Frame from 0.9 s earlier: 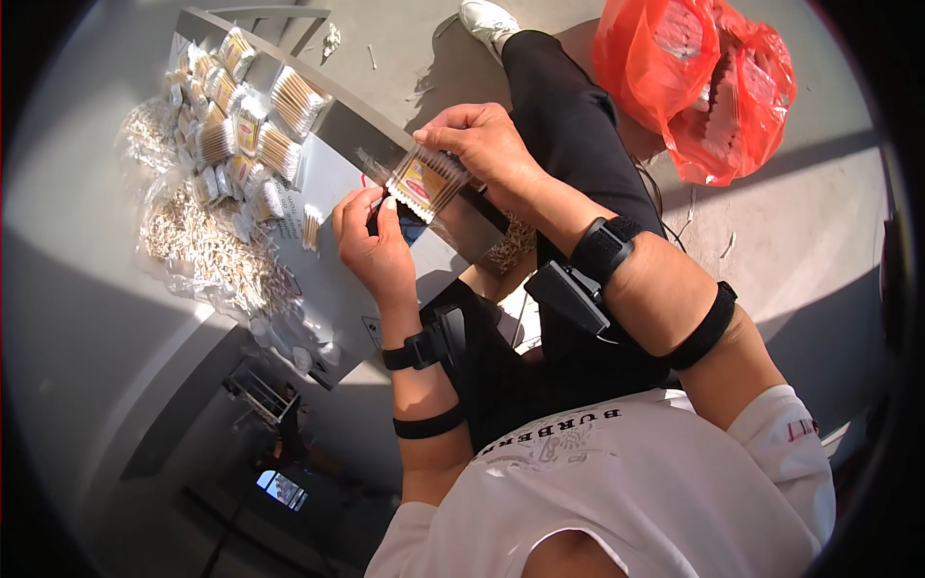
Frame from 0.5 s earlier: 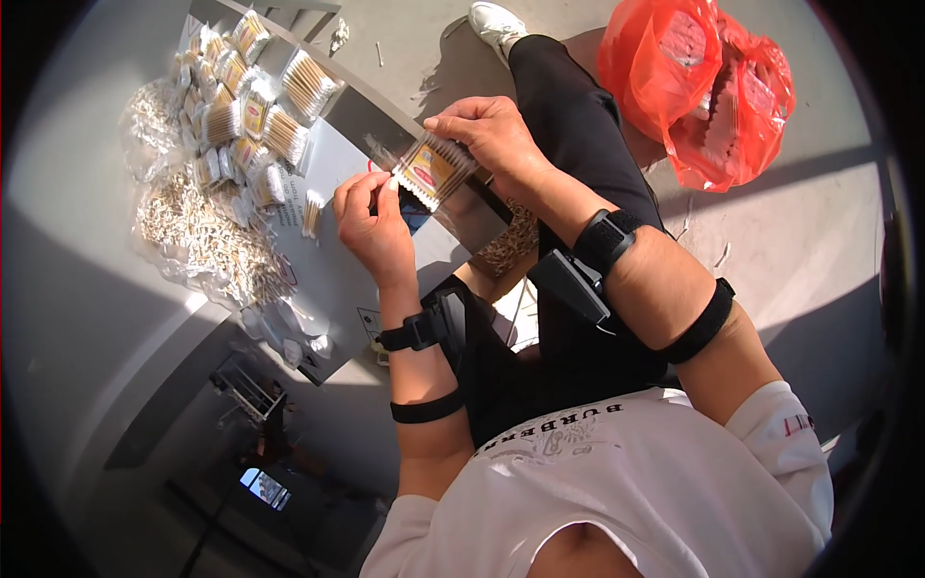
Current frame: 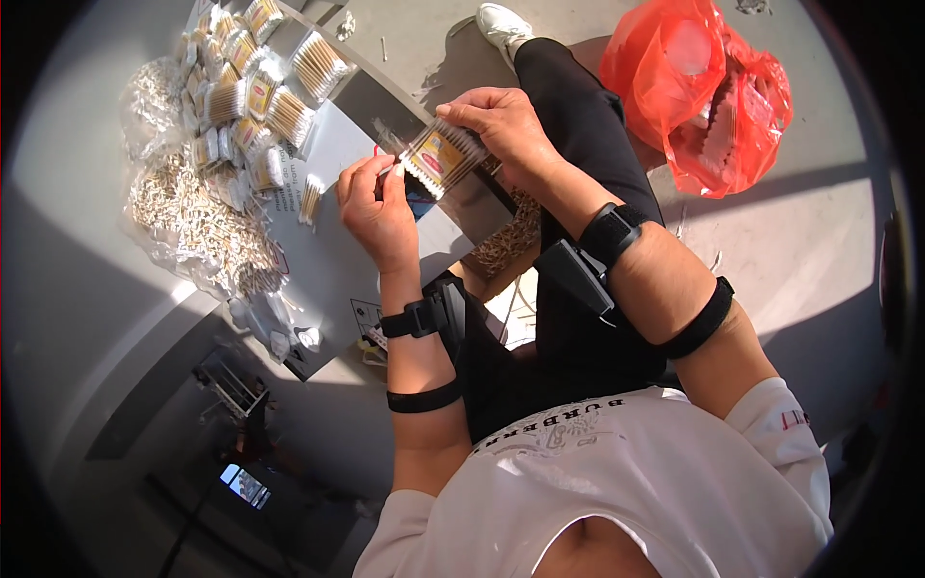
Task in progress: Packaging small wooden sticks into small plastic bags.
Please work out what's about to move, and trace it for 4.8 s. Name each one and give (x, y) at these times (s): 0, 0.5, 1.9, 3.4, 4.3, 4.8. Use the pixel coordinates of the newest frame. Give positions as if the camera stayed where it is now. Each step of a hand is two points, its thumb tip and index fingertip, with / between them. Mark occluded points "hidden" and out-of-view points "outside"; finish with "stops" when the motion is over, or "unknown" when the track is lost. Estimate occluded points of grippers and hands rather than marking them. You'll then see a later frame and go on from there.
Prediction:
left hand: (397, 170)/(389, 159) (402, 166)/(397, 153) (417, 171)/(409, 167) (437, 189)/(430, 182) (434, 185)/(430, 181) (432, 182)/(427, 178)
right hand: (437, 110)/(442, 119) (440, 105)/(444, 116) (447, 100)/(450, 108) (455, 120)/(468, 130) stops

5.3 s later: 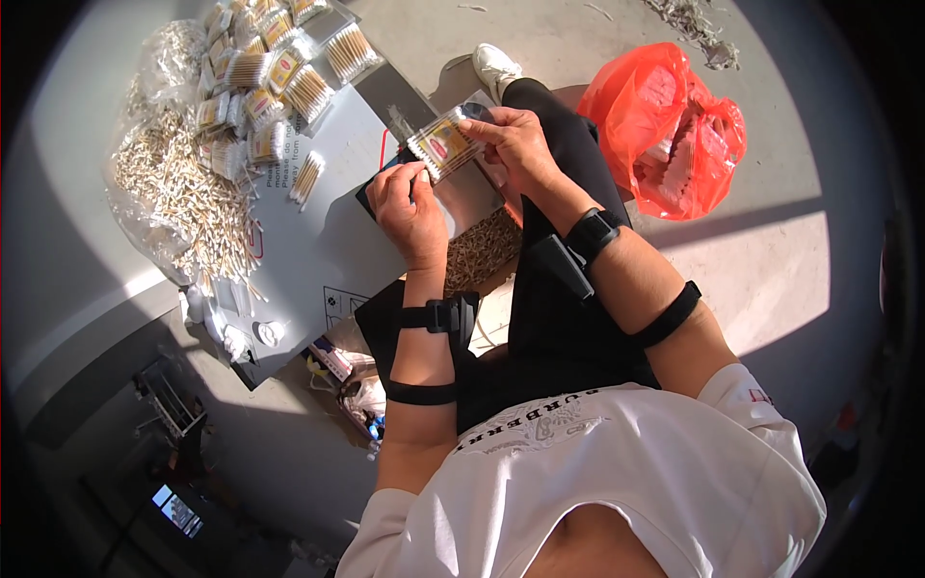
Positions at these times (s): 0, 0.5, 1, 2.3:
left hand: (424, 174)/(422, 167) (424, 171)/(422, 164) (419, 167)/(418, 160) (411, 160)/(409, 150)

